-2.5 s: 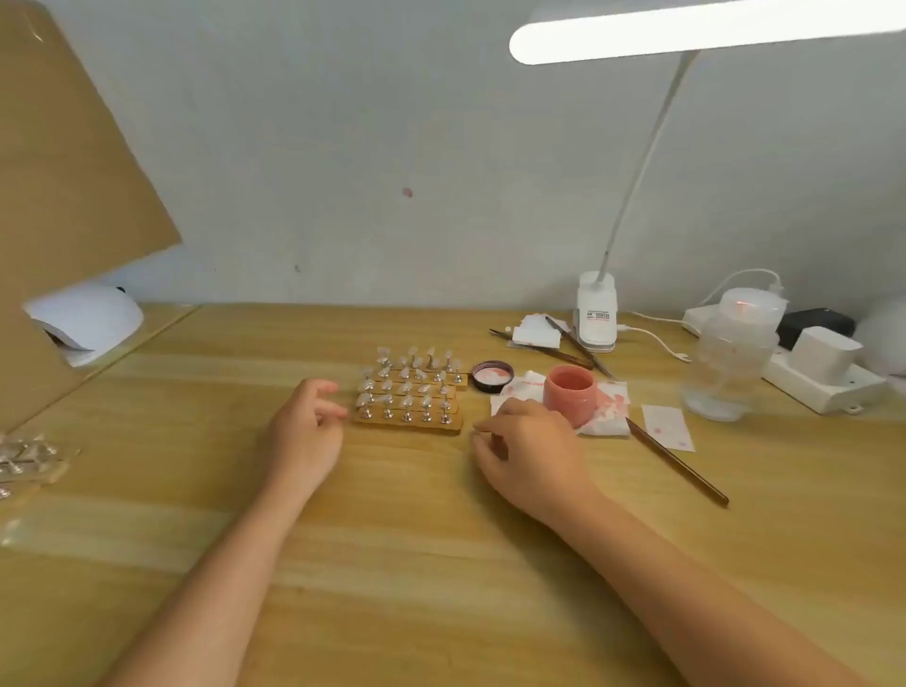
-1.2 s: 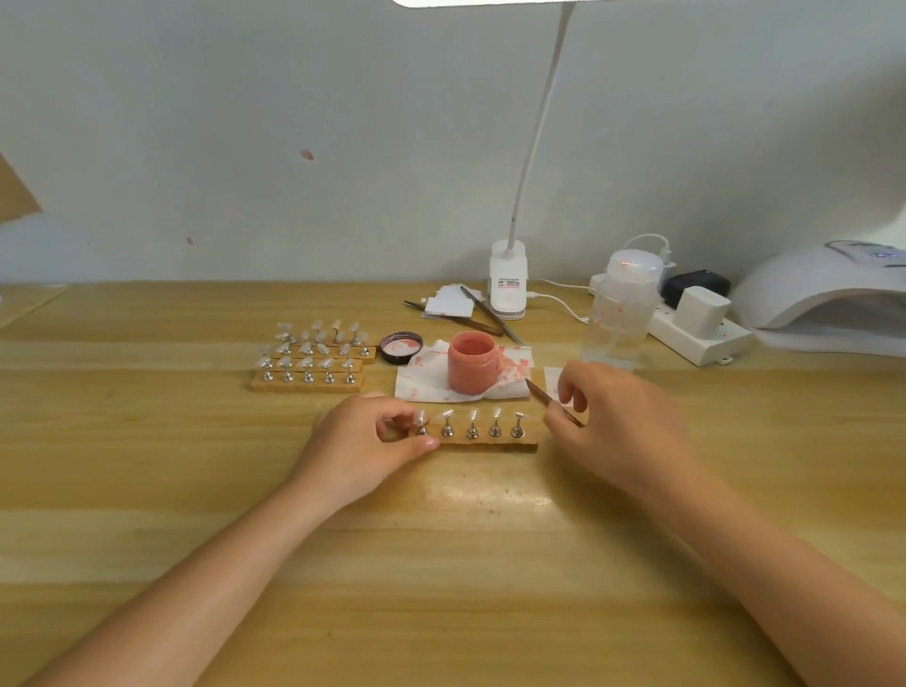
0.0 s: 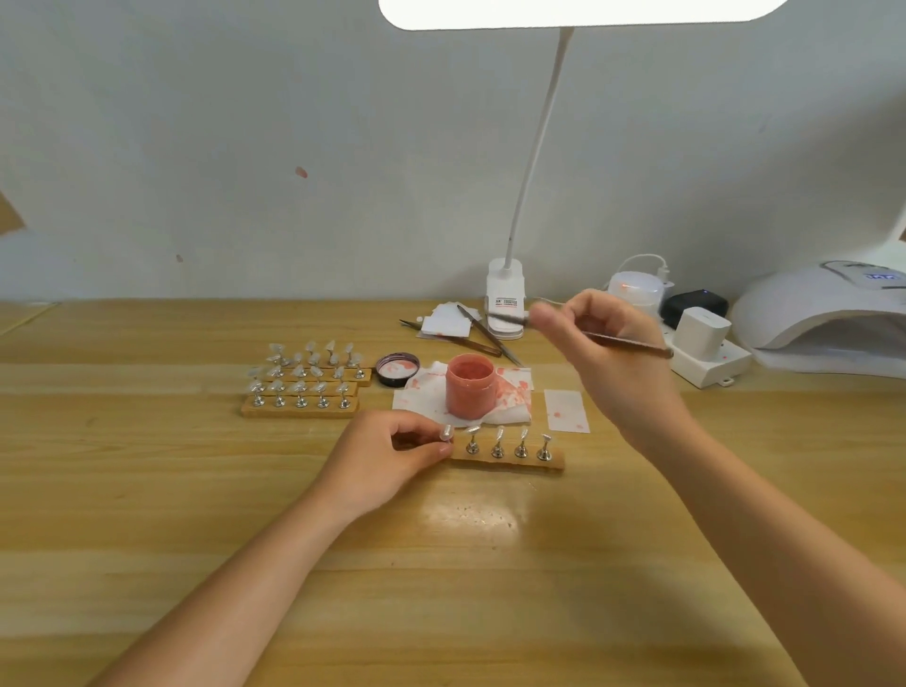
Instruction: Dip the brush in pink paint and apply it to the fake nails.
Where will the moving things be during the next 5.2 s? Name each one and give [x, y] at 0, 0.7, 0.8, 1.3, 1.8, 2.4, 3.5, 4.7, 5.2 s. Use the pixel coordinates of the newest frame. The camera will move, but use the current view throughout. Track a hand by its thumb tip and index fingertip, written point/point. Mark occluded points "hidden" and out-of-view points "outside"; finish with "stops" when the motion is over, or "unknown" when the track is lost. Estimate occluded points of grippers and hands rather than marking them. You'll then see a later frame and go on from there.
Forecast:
brown-handled nail brush: [580, 334] [513, 316] [504, 319] [525, 303] [548, 310] [554, 311] [596, 472] [572, 480] [567, 475]
right hand: [536, 300]/[553, 338] [459, 310]/[499, 336] [448, 316]/[493, 339] [477, 273]/[517, 312] [509, 287]/[532, 320] [523, 290]/[538, 317] [531, 414]/[503, 450] [516, 425]/[482, 458] [502, 423]/[480, 458]

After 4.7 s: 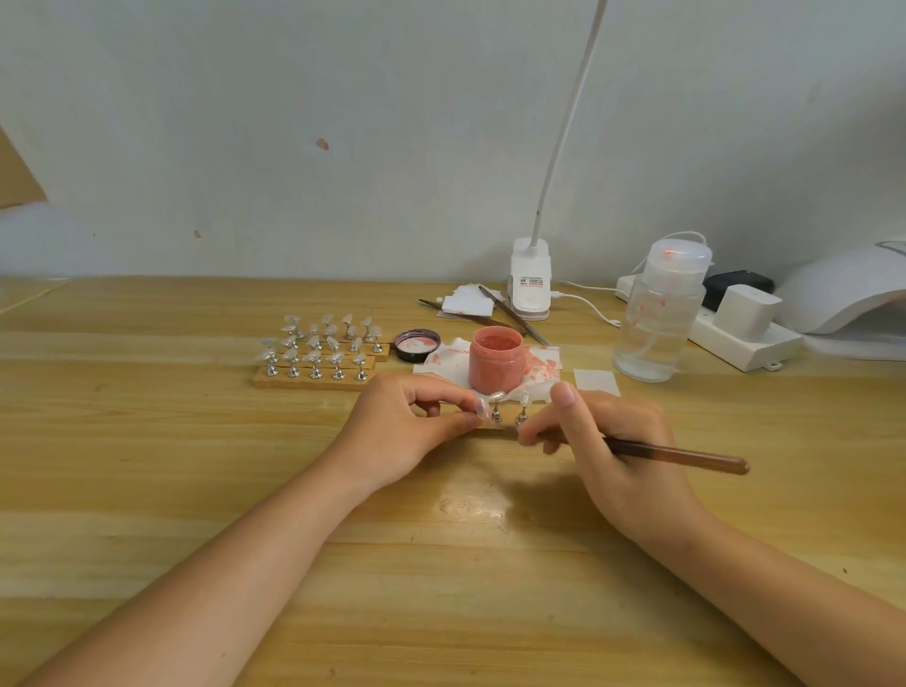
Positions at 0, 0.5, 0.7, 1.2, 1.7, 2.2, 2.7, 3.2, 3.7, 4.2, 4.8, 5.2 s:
right hand: [559, 382]/[515, 426] [540, 383]/[513, 425] [546, 374]/[517, 417] [557, 381]/[519, 437] [545, 372]/[515, 418] [557, 370]/[519, 413] [555, 381]/[514, 426] [545, 375]/[512, 422] [528, 388]/[507, 424] stops

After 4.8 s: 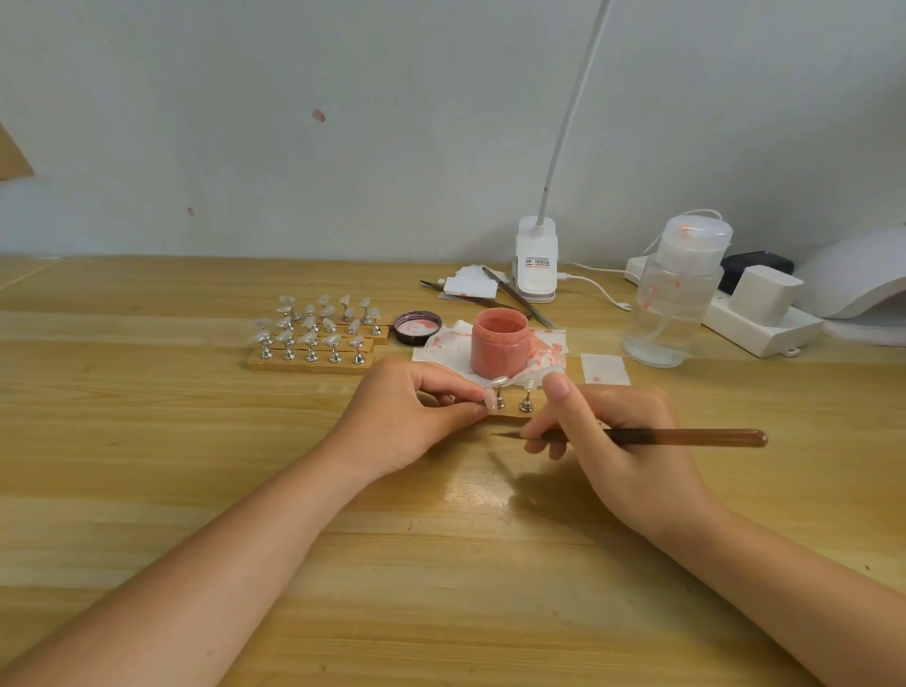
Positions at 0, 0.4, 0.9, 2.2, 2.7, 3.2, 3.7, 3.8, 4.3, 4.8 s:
brown-handled nail brush: [631, 436] [620, 431] [621, 434] [637, 424] [648, 421] [639, 436] [641, 438] [623, 430] stops
left hand: [487, 409]/[502, 399] [490, 410]/[503, 404] [491, 411]/[504, 408] [496, 399]/[502, 392] [505, 397]/[491, 397] [497, 404]/[488, 401] stops
right hand: [538, 375]/[515, 429] [531, 372]/[515, 415] [532, 372]/[514, 420] [553, 364]/[526, 396] [571, 354]/[535, 397] [556, 367]/[516, 411] [550, 373]/[517, 420] [536, 369]/[515, 411] [546, 368]/[513, 409] [545, 370]/[510, 406]

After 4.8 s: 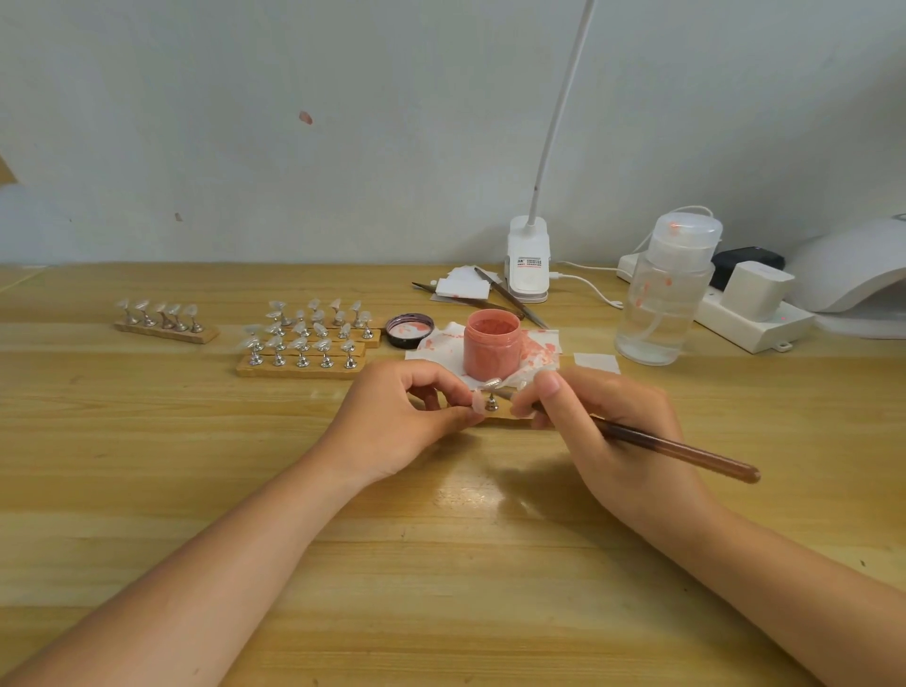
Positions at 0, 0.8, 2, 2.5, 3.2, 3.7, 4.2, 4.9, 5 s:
brown-handled nail brush: [620, 432] [620, 431] [618, 437] [630, 432] [621, 433] [613, 435] [614, 435] [657, 411] [655, 409]
fake nail on metal stand: [477, 404] [474, 406] [478, 406] [471, 394] [473, 401] [474, 401] [480, 399] [466, 388] [469, 388]
left hand: [490, 410]/[479, 407] [490, 411]/[480, 408] [490, 414]/[482, 408] [486, 398]/[486, 391] [484, 408]/[489, 403] [480, 411]/[490, 404] [483, 412]/[495, 403] [478, 393]/[478, 395] [483, 397]/[483, 397]
right hand: [536, 373]/[502, 409] [532, 369]/[504, 412] [516, 381]/[501, 425] [554, 365]/[516, 406] [526, 372]/[506, 424] [519, 378]/[507, 431] [533, 373]/[502, 417] [581, 342]/[539, 382] [582, 346]/[536, 383]

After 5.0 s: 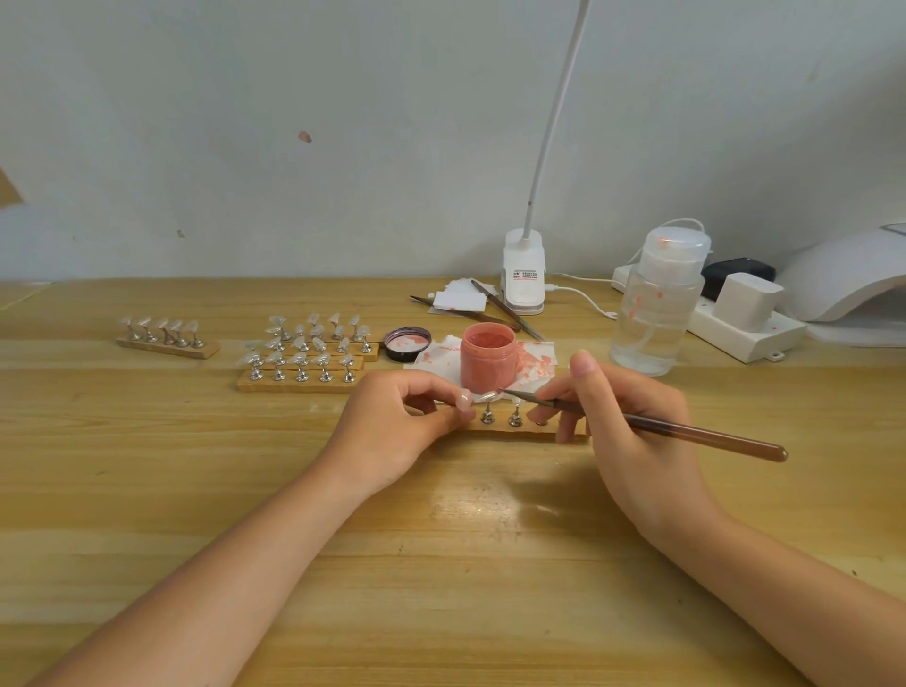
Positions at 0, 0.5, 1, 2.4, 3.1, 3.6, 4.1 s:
brown-handled nail brush: [644, 422] [644, 418] [657, 395] [584, 266] [598, 272] [696, 347] [727, 444]
fake nail on metal stand: [487, 411] [487, 411] [483, 407] [486, 409] [487, 406] [491, 390] [518, 450]
left hand: [479, 410]/[478, 410] [475, 408]/[470, 407] [498, 412]/[497, 405] [501, 416]/[492, 415] [500, 408]/[492, 412] [498, 396]/[502, 394] [519, 460]/[533, 452]
right hand: [572, 360]/[529, 397] [575, 353]/[528, 393] [599, 332]/[591, 365] [540, 224]/[563, 287] [560, 228]/[569, 291] [644, 267]/[581, 305] [610, 368]/[588, 450]

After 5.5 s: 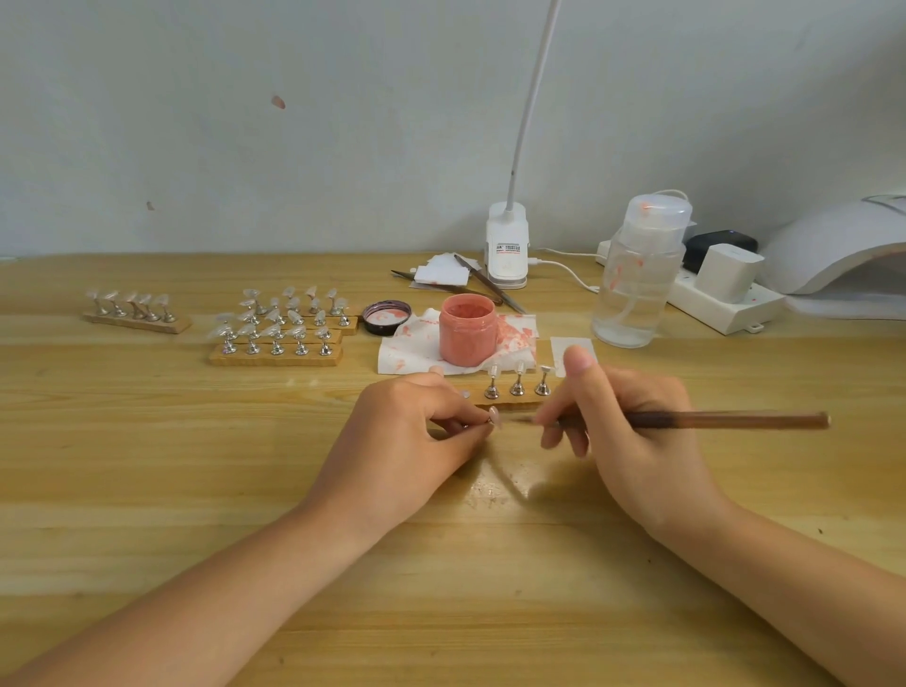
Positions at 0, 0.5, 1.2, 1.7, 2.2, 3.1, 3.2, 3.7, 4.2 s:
brown-handled nail brush: [665, 419] [655, 413] [660, 407] [653, 401] [648, 413] [669, 412] [682, 406] [683, 441] [660, 442]
left hand: [492, 427]/[499, 423] [490, 425]/[497, 421] [492, 427]/[498, 421] [494, 426]/[498, 421] [490, 429]/[500, 419] [494, 430]/[502, 426] [501, 429]/[511, 423] [501, 408]/[496, 407] [492, 413]/[492, 404]
right hand: [570, 356]/[532, 431] [555, 346]/[529, 422] [556, 342]/[531, 427] [556, 337]/[529, 427] [554, 341]/[525, 422] [560, 359]/[541, 446] [595, 345]/[557, 425] [597, 349]/[537, 411] [568, 363]/[525, 431]

